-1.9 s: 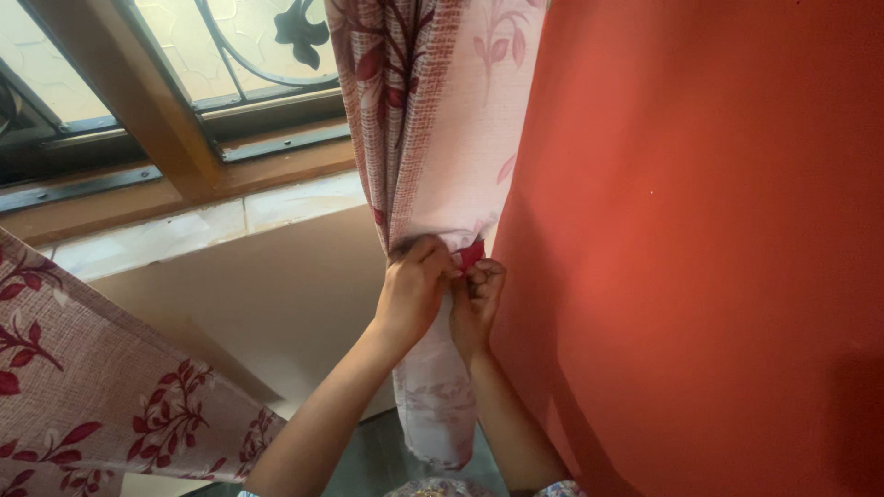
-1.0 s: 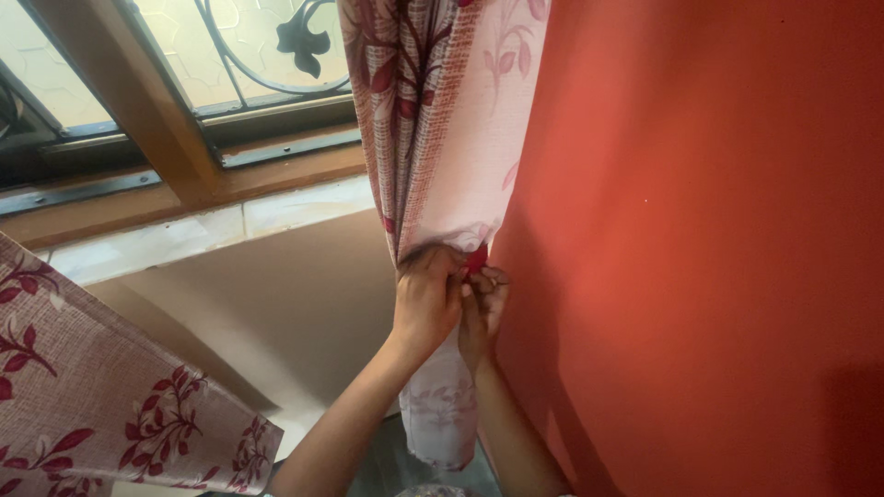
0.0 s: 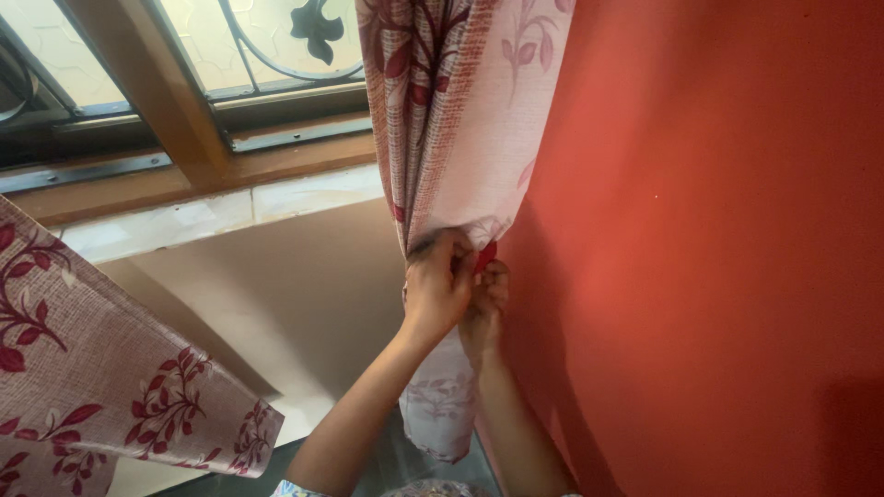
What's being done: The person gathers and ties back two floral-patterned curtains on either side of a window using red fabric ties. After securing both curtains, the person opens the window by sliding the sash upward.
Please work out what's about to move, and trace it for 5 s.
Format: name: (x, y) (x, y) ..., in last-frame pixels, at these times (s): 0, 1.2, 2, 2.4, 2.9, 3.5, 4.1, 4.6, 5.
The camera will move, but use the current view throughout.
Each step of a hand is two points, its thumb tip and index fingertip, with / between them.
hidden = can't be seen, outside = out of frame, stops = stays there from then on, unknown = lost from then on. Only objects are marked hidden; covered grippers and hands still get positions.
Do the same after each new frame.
pink floral curtain: (453, 173) (478, 143) hidden hidden outside outside (483, 102) outside outside
pink floral curtain: (90, 359) (90, 359) (90, 359) (90, 359) (90, 359) (90, 359) (90, 359) (90, 359) outside
red fabric tie: (486, 255) hidden hidden hidden hidden hidden (442, 296) stops
left hand: (472, 257)/(465, 249) (450, 241)/(437, 201) (481, 232)/(428, 150) (460, 209)/(445, 135) (488, 221)/(513, 139) (478, 258)/(487, 198) (429, 315)/(407, 257) (82, 405)/outside (58, 414)/outside
right hand: (478, 283)/(486, 264) (475, 232)/(458, 214) outside outside outside outside (498, 208)/(500, 170) (244, 291)/(260, 233) (31, 356)/(75, 241)

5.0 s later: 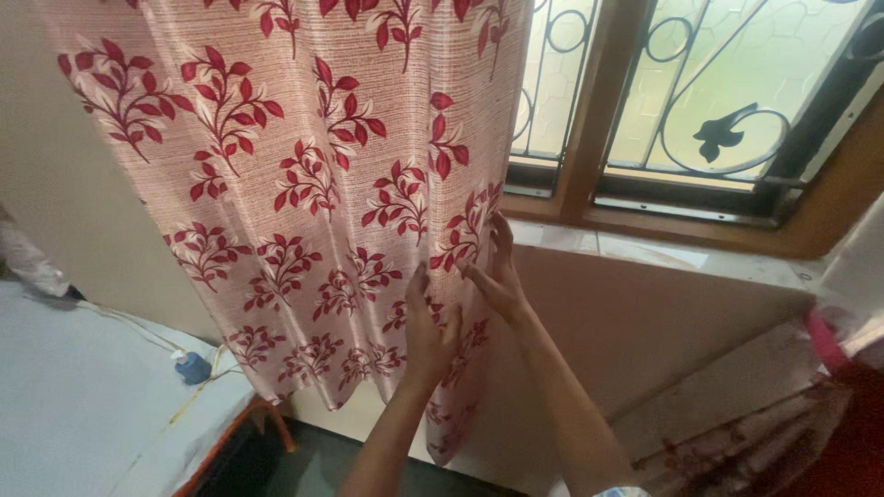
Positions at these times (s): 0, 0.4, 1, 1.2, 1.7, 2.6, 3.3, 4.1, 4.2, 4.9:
pink floral curtain: (318, 179) (307, 179) (316, 183) (307, 167) (273, 142) (252, 81) (224, 86) (224, 131) stops
left hand: (455, 304)/(420, 266) (455, 289)/(432, 256) (438, 268)/(435, 240) (447, 253)/(438, 222) (435, 202)/(416, 154) (425, 186)/(428, 133) (404, 173)/(408, 129) (373, 171)/(357, 146) (373, 171)/(360, 143) (355, 153)/(346, 134)
right hand: (456, 265)/(496, 213) (444, 258)/(473, 211) (482, 212)/(516, 176) (480, 198)/(513, 163) (478, 165)/(487, 138) outside outside outside (392, 8)/outside outside

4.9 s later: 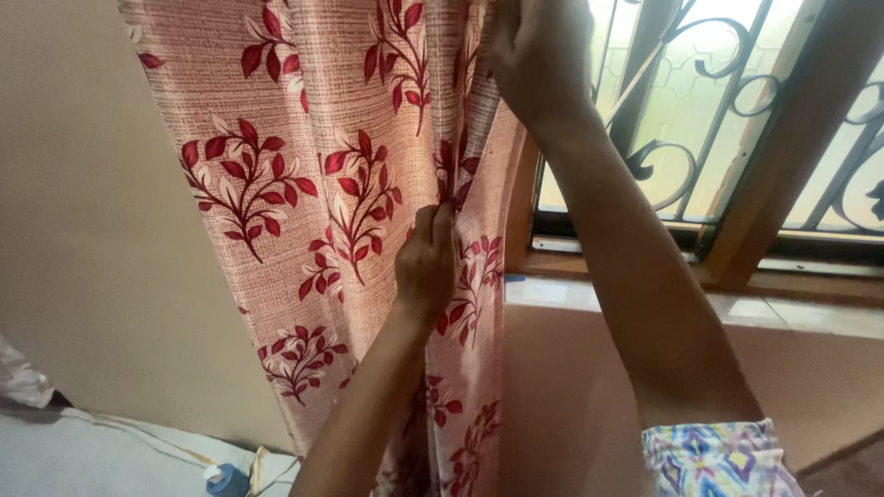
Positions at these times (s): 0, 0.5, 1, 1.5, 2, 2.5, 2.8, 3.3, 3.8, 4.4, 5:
pink floral curtain: (359, 221) (344, 216) (323, 202) (312, 185) (302, 184) (260, 192) (251, 192) (270, 215) (315, 239) (335, 262) (323, 272)
left hand: (451, 223)/(445, 202) (434, 235)/(427, 220) (371, 225)/(362, 211) (351, 217)/(313, 186) (318, 215)/(277, 179) (270, 214)/(224, 177) (264, 222)/(229, 194) (306, 250)/(256, 220) (339, 292)/(325, 270) (350, 329)/(340, 319) (375, 347)/(368, 340)
right hand: outside/(499, 3) (381, 10)/(425, 0) outside outside outside (252, 2)/outside (246, 37)/outside (285, 132)/(286, 70) (377, 259)/(402, 224) (409, 344)/(387, 319) (368, 379)/(382, 340)

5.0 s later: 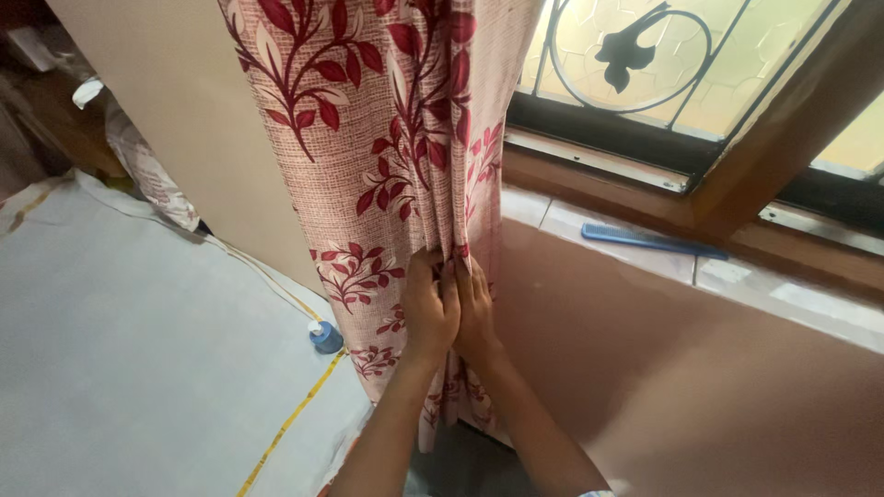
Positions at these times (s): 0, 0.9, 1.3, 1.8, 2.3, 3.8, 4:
pink floral curtain: (401, 173) (414, 182) (428, 173) (439, 180) (455, 169) (446, 96) (435, 85)
left hand: (449, 265)/(442, 256) (367, 243)/(351, 235) (393, 272)/(391, 244) (434, 291)/(432, 262) (447, 324)/(448, 294) (427, 71)/(399, 17) (409, 93)/(396, 25)
right hand: (436, 293)/(456, 257) (460, 278)/(451, 255) (452, 281)/(445, 259) (444, 285)/(441, 256) (446, 284)/(453, 256) (440, 276)/(432, 244) (458, 176)/(449, 123)

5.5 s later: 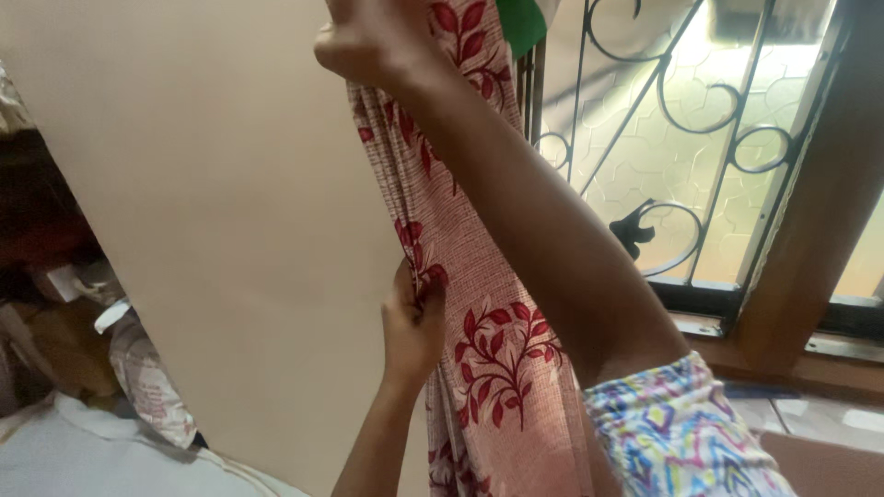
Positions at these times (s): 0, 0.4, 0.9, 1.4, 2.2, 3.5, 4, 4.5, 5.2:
pink floral curtain: (463, 262) (477, 309) (478, 316) (479, 318) (479, 341) (490, 347) (489, 349) (493, 352) (477, 358)
left hand: (436, 283)/(436, 256) (457, 341)/(445, 307) (462, 383)/(451, 340) (478, 419)/(458, 378) (459, 430)/(461, 410) (471, 450)/(479, 427) (480, 449)/(489, 435) (470, 450)/(490, 446) (462, 445)/(459, 425)
right hand: (357, 37)/(347, 3) (400, 143)/(393, 49) (441, 294)/(462, 229) (459, 402)/(484, 351) (515, 424)/(506, 402) (509, 447)/(502, 424) (498, 450)/(498, 426) (484, 456)/(499, 428) (503, 451)/(528, 426)

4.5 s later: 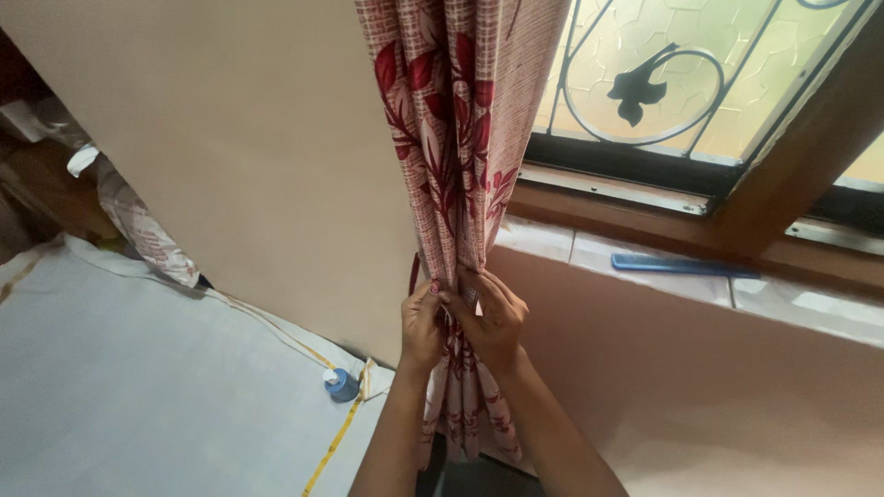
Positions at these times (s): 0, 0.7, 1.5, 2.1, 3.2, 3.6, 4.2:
pink floral curtain: (459, 193) (442, 200) (437, 201) (441, 200) (439, 203) (442, 208) (444, 216)
left hand: (435, 288)/(455, 284) (428, 284)/(424, 267) (454, 291)/(444, 261) (449, 284)/(439, 264) (452, 287)/(439, 266) (441, 292)/(443, 277) (443, 308)/(448, 278)
right hand: (446, 292)/(462, 266) (466, 287)/(491, 263) (464, 289)/(469, 274) (464, 287)/(472, 274) (465, 290)/(458, 282) (456, 293)/(457, 281) (445, 308)/(452, 287)

